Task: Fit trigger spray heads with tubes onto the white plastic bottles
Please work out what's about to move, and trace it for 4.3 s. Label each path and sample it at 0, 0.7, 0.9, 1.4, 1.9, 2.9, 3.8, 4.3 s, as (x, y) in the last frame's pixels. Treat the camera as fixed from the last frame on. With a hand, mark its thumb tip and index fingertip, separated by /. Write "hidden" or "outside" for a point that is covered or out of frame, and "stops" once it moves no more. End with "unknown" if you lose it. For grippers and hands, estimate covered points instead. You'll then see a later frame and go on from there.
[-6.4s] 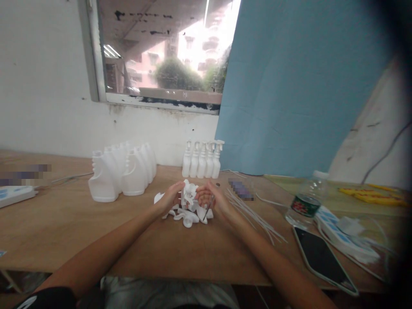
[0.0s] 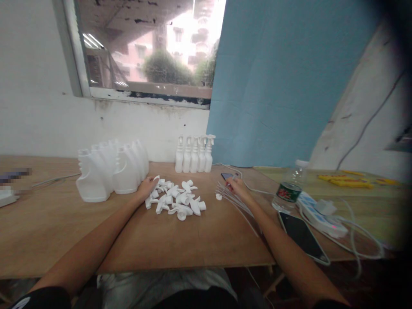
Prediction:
left hand: (160, 177)/(158, 179) (158, 179)/(158, 181) (158, 180)/(158, 180) (161, 180)/(162, 180) (164, 180)/(164, 179) (163, 176)/(165, 178) (162, 171)/(164, 168) (173, 152)/(172, 146)
right hand: (227, 179)/(227, 184) (222, 182)/(222, 188) (221, 181)/(222, 188) (223, 179)/(222, 186) (225, 180)/(229, 188) (219, 157)/(213, 164) (190, 136)/(183, 136) (189, 130)/(180, 130)

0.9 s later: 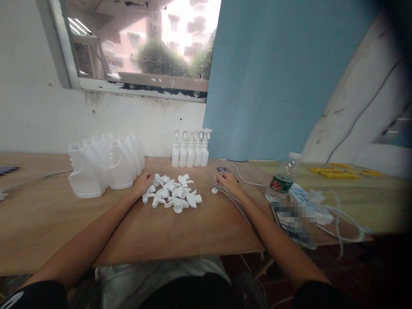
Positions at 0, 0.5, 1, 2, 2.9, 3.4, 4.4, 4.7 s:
white plastic bottle: (175, 154) (175, 154) (175, 154) (175, 154) (175, 154) (174, 161) (167, 162) (167, 165)
white trigger spray head: (176, 134) (176, 134) (176, 134) (176, 134) (176, 134) (176, 131) (183, 123) (185, 126)
left hand: (155, 175)/(155, 176) (158, 175)/(158, 175) (160, 175)/(161, 175) (159, 171)/(162, 173) (158, 166)/(160, 163) (169, 147)/(168, 141) (172, 145)/(179, 135) (181, 150)/(175, 142)
right hand: (217, 175)/(218, 182) (219, 173)/(218, 180) (221, 174)/(225, 182) (215, 151)/(210, 158) (186, 131)/(179, 130) (185, 125)/(176, 124) (181, 132)/(183, 130) (173, 127)/(181, 132)

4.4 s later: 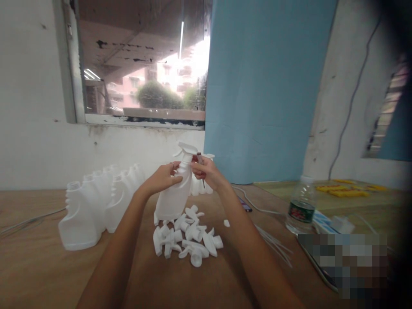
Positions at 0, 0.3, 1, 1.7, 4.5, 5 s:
white plastic bottle: (173, 196) (174, 200) (164, 206) (163, 206) (112, 231) (113, 222)
white trigger spray head: (187, 152) (189, 155) (183, 156) (183, 157) (266, 120) (254, 140)
left hand: (181, 178)/(186, 165) (191, 183)/(183, 173) (185, 188)/(174, 178) (184, 189)/(173, 181) (128, 194)/(114, 192) (129, 194)/(115, 190)
right hand: (191, 165)/(192, 161) (182, 159)/(190, 163) (176, 162)/(185, 165) (176, 164)/(186, 167) (262, 130)/(255, 129) (250, 147)/(252, 146)

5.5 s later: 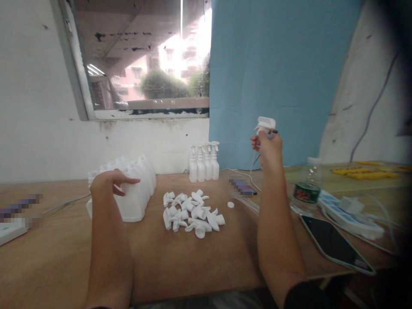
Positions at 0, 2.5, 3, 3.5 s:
white trigger spray head: (265, 125) (179, 165) (183, 177) (187, 183)
left hand: (141, 179)/(129, 178) (182, 156)/(181, 161) (188, 171)/(186, 175) (191, 179)/(189, 183)

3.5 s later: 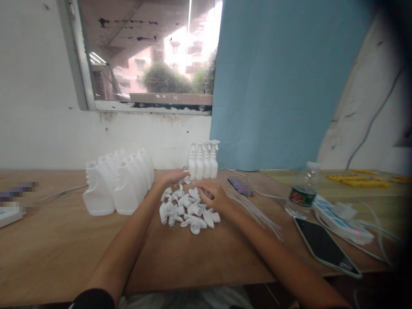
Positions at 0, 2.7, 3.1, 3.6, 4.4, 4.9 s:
thin translucent dip tube: hidden (199, 188) (198, 188) (199, 187) (254, 180) (251, 200)
left hand: (190, 175)/(187, 180) (192, 176)/(189, 182) (193, 176)/(192, 182) (194, 176)/(193, 184) (186, 185)/(182, 186) (184, 188)/(178, 190)
right hand: (200, 191)/(193, 188) (199, 197)/(191, 194) (198, 196)/(190, 189) (199, 193)/(193, 188) (252, 185)/(260, 176) (249, 185)/(244, 188)

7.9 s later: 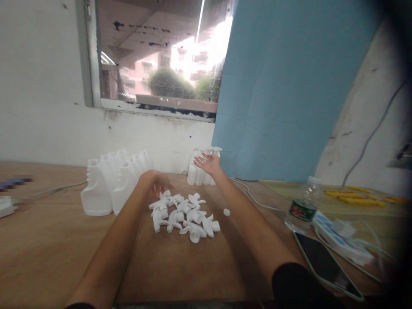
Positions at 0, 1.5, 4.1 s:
white plastic bottle: (192, 173) (197, 163) (93, 198)
white trigger spray head: (196, 152) (205, 136) (264, 129)
left hand: (178, 192)/(170, 191) (199, 169)/(197, 147) (103, 156)/(84, 148)
right hand: (207, 156)/(205, 154) (199, 143)/(205, 148) (272, 128)/(258, 139)

